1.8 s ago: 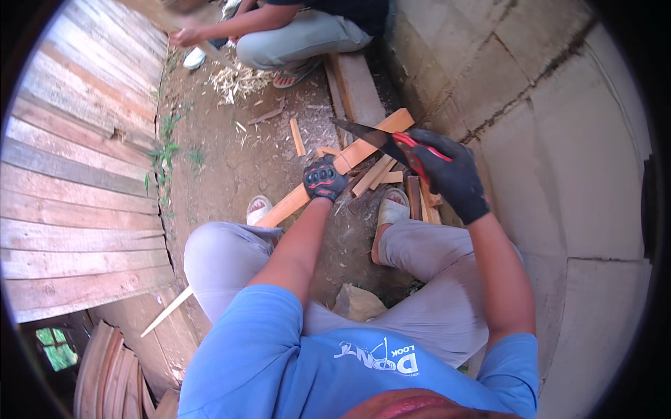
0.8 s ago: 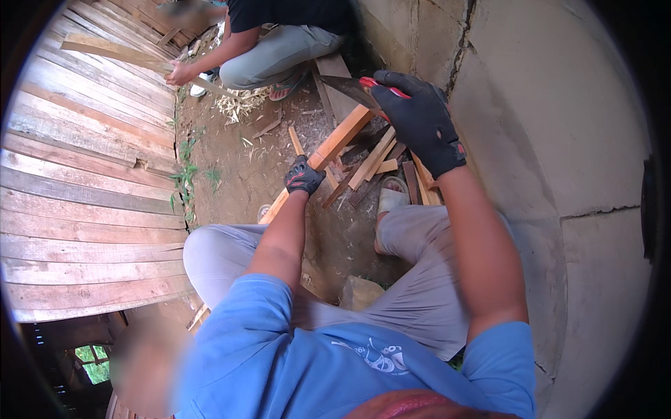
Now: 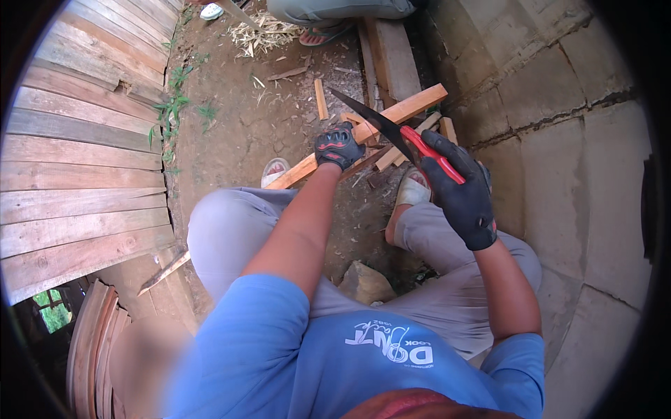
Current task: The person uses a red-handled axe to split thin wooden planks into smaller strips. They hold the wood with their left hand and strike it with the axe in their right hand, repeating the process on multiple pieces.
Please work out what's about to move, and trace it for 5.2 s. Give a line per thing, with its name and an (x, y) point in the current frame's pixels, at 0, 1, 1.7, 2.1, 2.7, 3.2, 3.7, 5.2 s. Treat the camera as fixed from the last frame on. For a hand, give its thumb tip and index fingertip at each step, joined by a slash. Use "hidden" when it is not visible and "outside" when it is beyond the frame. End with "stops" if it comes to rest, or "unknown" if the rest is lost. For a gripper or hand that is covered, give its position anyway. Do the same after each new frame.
red-handled cutting tool with long dark blade: (398, 136) (408, 175) (392, 158) (390, 156) (384, 145) (386, 146) (387, 161) (364, 118)
left hand: (363, 145)/(348, 131) (368, 143)/(353, 132) (369, 144)/(353, 130) (367, 142)/(351, 131) (367, 144)/(354, 131) (365, 144)/(351, 130) (366, 145)/(350, 131) (364, 132)/(351, 130)
right hand: (429, 162)/(429, 140) (431, 214)/(435, 187) (408, 192)/(414, 165) (407, 189)/(409, 163) (403, 173)/(404, 151) (399, 175)/(401, 154) (398, 202)/(403, 173) (370, 133)/(373, 117)

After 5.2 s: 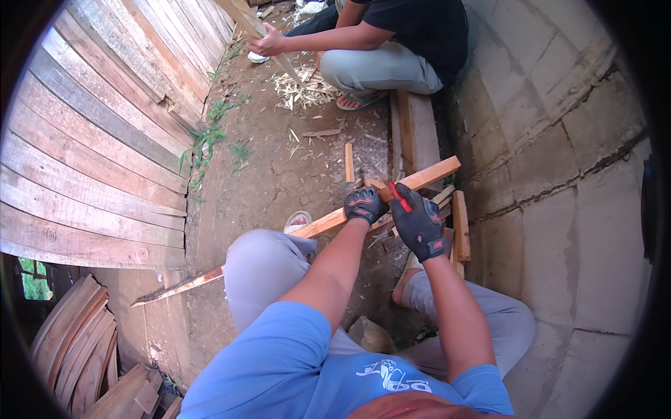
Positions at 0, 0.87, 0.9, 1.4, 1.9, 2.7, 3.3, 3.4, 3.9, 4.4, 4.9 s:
red-handled cutting tool with long dark blade: (391, 188) (388, 172) (386, 170) (382, 166) (379, 162) (395, 192) (435, 239) (426, 232) (387, 183) (391, 188) (406, 208)
right hand: (395, 201)/(399, 187) (391, 171)/(394, 172) (389, 170)/(392, 172) (385, 151)/(381, 147) (383, 147)/(372, 140) (406, 214)/(411, 197) (454, 273)/(460, 251) (447, 264)/(453, 243) (397, 189)/(401, 178) (409, 203)/(411, 191) (420, 241)/(428, 223)

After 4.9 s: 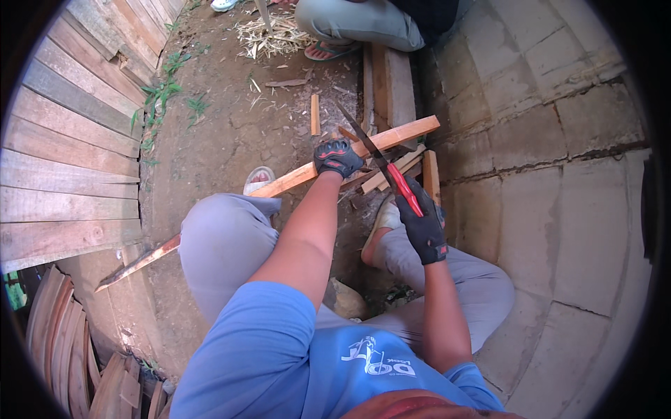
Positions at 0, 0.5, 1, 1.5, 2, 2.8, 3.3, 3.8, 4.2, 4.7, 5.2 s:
red-handled cutting tool with long dark blade: (386, 167) (415, 199) (404, 173) (402, 168) (393, 160) (380, 152) (385, 150) (396, 161) (395, 157) (387, 161) (392, 180)
left hand: (360, 157)/(348, 147) (360, 157)/(348, 147) (361, 159)/(347, 149) (359, 158)/(346, 146) (359, 159)/(346, 147) (361, 157)/(349, 146) (361, 160)/(345, 146) (350, 145)/(337, 138) (352, 158)/(342, 141) (352, 168)/(342, 147) (363, 168)/(348, 149)
right hand: (401, 202)/(409, 184) (441, 250)/(448, 220) (426, 196)/(430, 178) (423, 190)/(425, 171) (411, 176)/(414, 162) (388, 172)/(389, 156) (399, 167)/(401, 155) (398, 187)/(399, 169) (405, 175)/(406, 160) (397, 179)/(399, 160) (403, 213)/(408, 193)

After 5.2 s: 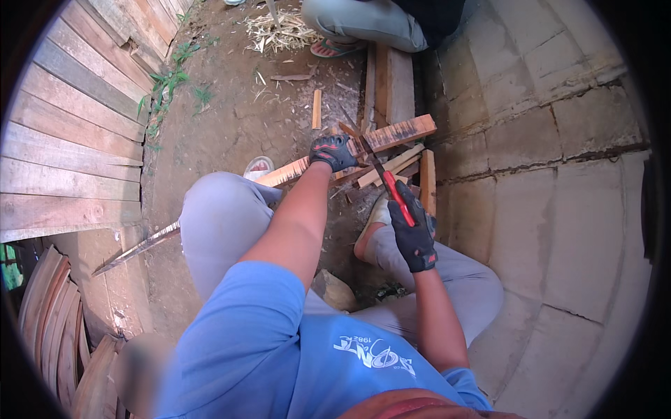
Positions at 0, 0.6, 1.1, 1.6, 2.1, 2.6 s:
red-handled cutting tool with long dark blade: (383, 173) (386, 175) (415, 208) (398, 184) (393, 174) (401, 172)
right hand: (392, 206)/(399, 186) (402, 212)/(408, 192) (433, 256)/(442, 233) (416, 213)/(423, 192) (411, 198)/(415, 179) (419, 196)/(424, 179)

